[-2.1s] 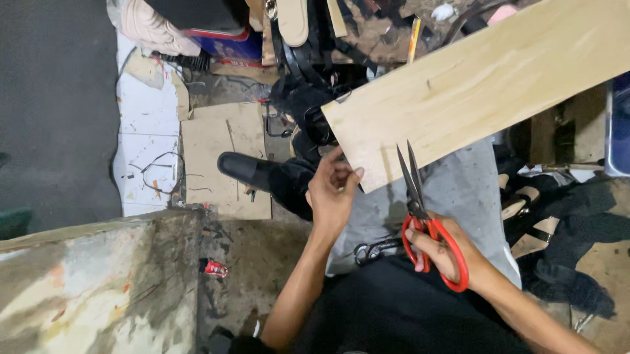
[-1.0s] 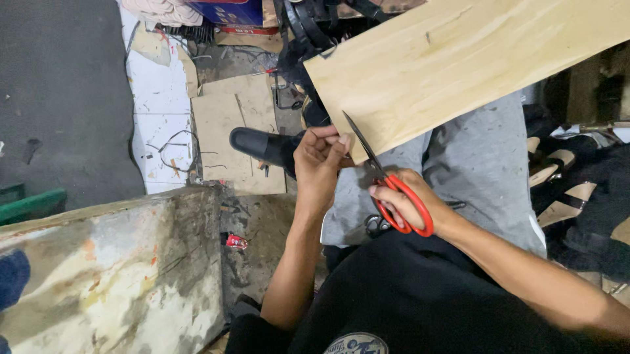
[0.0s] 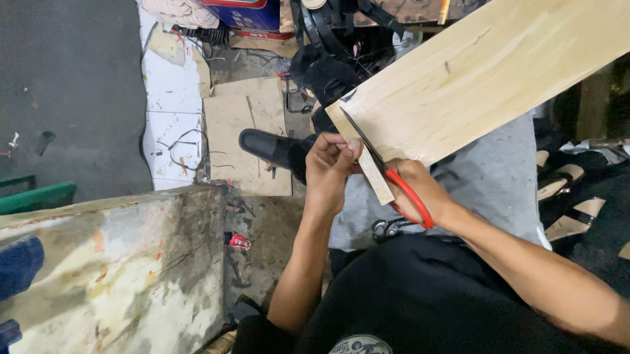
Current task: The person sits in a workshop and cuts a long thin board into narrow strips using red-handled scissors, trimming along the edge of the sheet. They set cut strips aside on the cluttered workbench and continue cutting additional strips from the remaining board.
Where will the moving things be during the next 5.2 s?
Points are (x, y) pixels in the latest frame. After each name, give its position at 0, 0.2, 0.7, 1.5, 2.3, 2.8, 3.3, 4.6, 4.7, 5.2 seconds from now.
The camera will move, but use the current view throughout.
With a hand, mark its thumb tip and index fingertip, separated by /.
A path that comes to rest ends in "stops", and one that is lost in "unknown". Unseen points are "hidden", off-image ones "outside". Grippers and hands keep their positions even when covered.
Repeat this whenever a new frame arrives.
red-handled scissors: (385, 171) (383, 163) (402, 156) (537, 83) (457, 197) (422, 176) (417, 167) (417, 145) (421, 142) (515, 76)
long thin tan board: (482, 69) (496, 63) (536, 41) (536, 41) (544, 30) (524, 43) (529, 45) (554, 11) (571, 18) (571, 18)
narrow tan strip: (362, 155) (364, 155) (364, 144) outside hidden hidden hidden hidden hidden hidden
narrow tan strip: hidden hidden hidden hidden hidden hidden hidden (403, 127) (397, 128) (444, 129)
left hand: (351, 144)/(347, 141) (356, 144)/(353, 142) (360, 132)/(360, 122) outside (386, 104)/(379, 105) (379, 118)/(373, 115) (384, 131)/(377, 127) (373, 108)/(370, 108) (373, 105)/(372, 102) (420, 112)/(420, 101)
right hand: (379, 179)/(385, 193) (384, 175)/(386, 180) (392, 164)/(396, 168) (495, 100)/(488, 110) (448, 218)/(455, 236) (412, 188)/(429, 211) (404, 177)/(417, 195) (413, 157)/(409, 154) (411, 149)/(414, 155) (461, 105)/(471, 96)

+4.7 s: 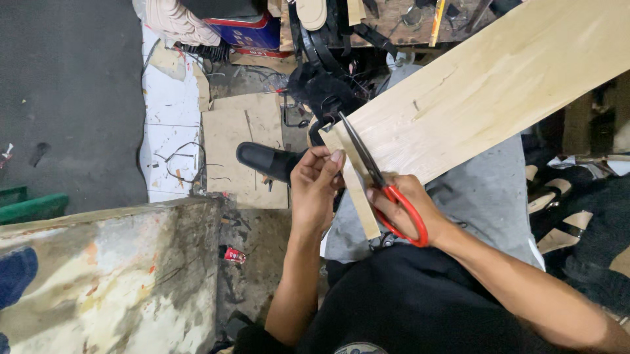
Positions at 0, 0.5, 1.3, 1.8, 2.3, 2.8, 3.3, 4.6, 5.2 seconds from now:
red-handled scissors: (383, 186) (449, 142) (539, 214) (484, 202) (393, 219) (376, 214) (374, 204) (365, 188) (431, 177)
long thin tan board: (487, 87) (487, 87) (487, 87) (493, 108) (475, 105) (463, 116) (463, 117) (487, 94) (487, 94)
narrow tan strip: (352, 182) (380, 195) outside outside hidden hidden hidden hidden hidden
narrow tan strip: hidden hidden hidden hidden hidden hidden hidden (338, 183) (366, 6)
left hand: (338, 154)/(338, 151) (375, 165)/(376, 156) outside (380, 187)/(365, 168) (345, 151)/(336, 146) (340, 165)/(333, 159) (346, 177)/(338, 171) (331, 177)/(330, 168) (325, 91)/(289, 68)
right hand: (373, 192)/(377, 197) (407, 164)/(415, 156) (490, 230)/(496, 227) (454, 209)/(456, 215) (382, 231)/(387, 248) (363, 219)/(378, 241) (359, 210)/(368, 230) (354, 190)/(360, 202) (411, 180)/(419, 196)

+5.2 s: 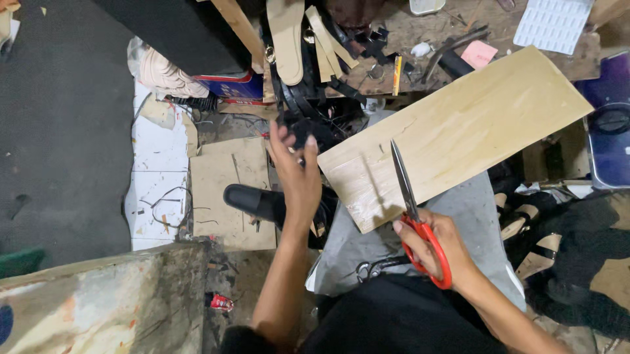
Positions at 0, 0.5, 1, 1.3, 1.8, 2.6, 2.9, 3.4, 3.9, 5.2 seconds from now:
red-handled scissors: (414, 218) (392, 258) (361, 240) (365, 242) (369, 235) (362, 227) (373, 222) (408, 218) (412, 270) (374, 246)
long thin tan board: (457, 136) (435, 130) (436, 142) (436, 139) (440, 141) (444, 146) (455, 143) (455, 143) (442, 140) (444, 152)
narrow tan strip: hidden hidden hidden hidden hidden (343, 222) (322, 204) (314, 39) hidden hidden
left hand: (311, 143)/(276, 124) (328, 177)/(323, 172) (330, 191)/(325, 191) (330, 193)/(326, 193) (323, 184)/(320, 180) (334, 212)/(332, 209) (314, 196)/(316, 185) (287, 75)/(273, 55) (344, 193)/(339, 187) (338, 201)/(334, 200)
right hand: (396, 222)/(406, 237) (386, 277)/(397, 296) (351, 247)/(358, 260) (353, 246)/(369, 267) (354, 242)/(361, 255) (348, 231)/(352, 233) (355, 223)/(363, 237) (391, 223)/(399, 239) (399, 286)/(419, 309) (360, 252)/(364, 262)

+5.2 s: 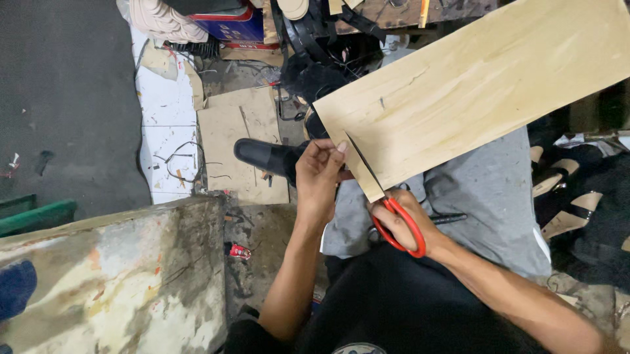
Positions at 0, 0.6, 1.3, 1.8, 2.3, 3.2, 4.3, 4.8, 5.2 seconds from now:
red-handled scissors: (386, 199) (388, 211) (374, 191) (411, 184) (428, 210) (386, 211) (387, 209) (404, 198) (423, 196)
long thin tan board: (477, 87) (459, 99) (477, 91) (485, 97) (487, 95) (479, 101) (489, 109) stops
narrow tan strip: hidden (330, 171) (346, 182) (314, 6) hidden hidden hidden hidden hidden
narrow tan strip: hidden hidden hidden hidden hidden hidden (363, 196) (319, 144) outside
left hand: (346, 150)/(342, 149) (321, 157)/(317, 163) (337, 171)/(337, 173) outside (365, 170)/(359, 156) (349, 163)/(348, 158) (359, 191)/(353, 190) (311, 140)/(319, 126) outside
right hand: (370, 205)/(375, 215) (377, 227)/(397, 243) (364, 198)/(359, 207) (392, 192)/(403, 208) (410, 221)/(418, 238) (372, 216)/(385, 237) (383, 222)/(386, 226) (386, 205)/(395, 216) (403, 202)/(416, 218)

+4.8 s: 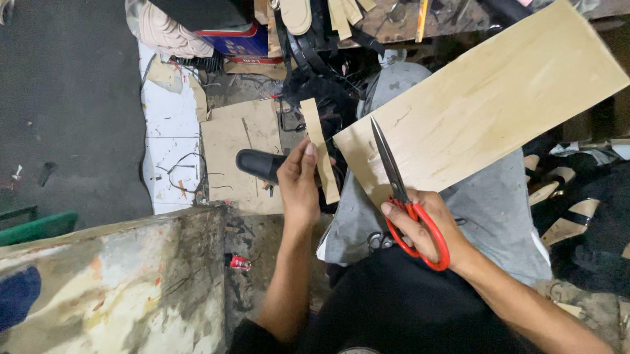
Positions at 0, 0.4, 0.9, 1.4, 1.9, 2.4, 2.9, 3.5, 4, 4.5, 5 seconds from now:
red-handled scissors: (403, 200) (421, 198) (423, 206) (373, 219) (378, 215) (383, 210) (389, 217) (406, 191) (433, 194) (407, 235) (384, 215)
long thin tan board: (480, 106) (480, 106) (466, 98) (462, 104) (462, 106) (466, 111) (477, 119) (490, 115) (490, 115) (461, 92) (473, 111)
narrow tan strip: (320, 149) outside hidden hidden hidden hidden hidden hidden hidden hidden hidden
narrow tan strip: hidden hidden hidden hidden hidden hidden (363, 197) (327, 154) outside hidden hidden
left hand: (312, 145)/(320, 132) (291, 9)/outside (362, 163)/(357, 156) (341, 161)/(337, 161) (344, 168)/(340, 167) (346, 159)/(341, 155) (356, 188)/(351, 190) (320, 150)/(329, 136) (328, 119)/(312, 97) (342, 134)/(338, 130) (354, 162)/(348, 160)
right hand: (385, 207)/(395, 218) (402, 204)/(415, 219) (406, 216)/(415, 231) (363, 233)/(363, 235) (364, 220)/(377, 238) (367, 217)/(373, 230) (384, 225)/(375, 223) (389, 196)/(396, 219) (412, 200)/(421, 217) (396, 251)/(407, 269) (372, 224)/(379, 230)

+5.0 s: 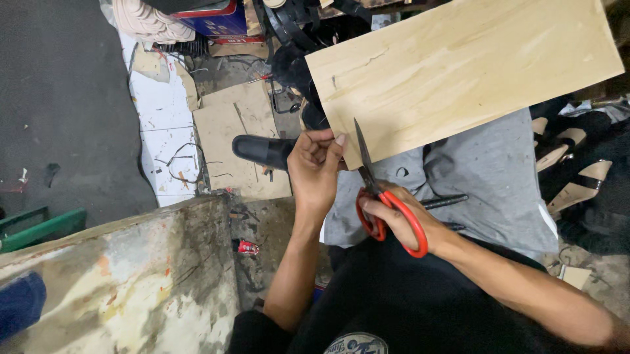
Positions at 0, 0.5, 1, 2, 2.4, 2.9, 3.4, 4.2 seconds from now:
red-handled scissors: (376, 191) (379, 182) (390, 190) (378, 191) (383, 181) (420, 173) (415, 198) (389, 194)
long thin tan board: (462, 71) (459, 72) (456, 77) (466, 76) (478, 73) (478, 73) (462, 58) (464, 74)
narrow tan strip: hidden hidden hidden (351, 184) (340, 177) outside outside hidden
left hand: (341, 138)/(335, 137) (350, 156)/(345, 153) (335, 137)/(330, 140) (346, 170)/(341, 172) (333, 161)/(338, 153) (271, 8)/outside (347, 115)/(344, 109) (348, 140)/(346, 138)
right hand: (364, 201)/(372, 207) (370, 195)/(376, 209) (385, 203)/(405, 218) (371, 198)/(372, 199) (369, 190)/(376, 194) (400, 180)/(409, 193) (402, 218)/(406, 232) (374, 201)/(389, 222)

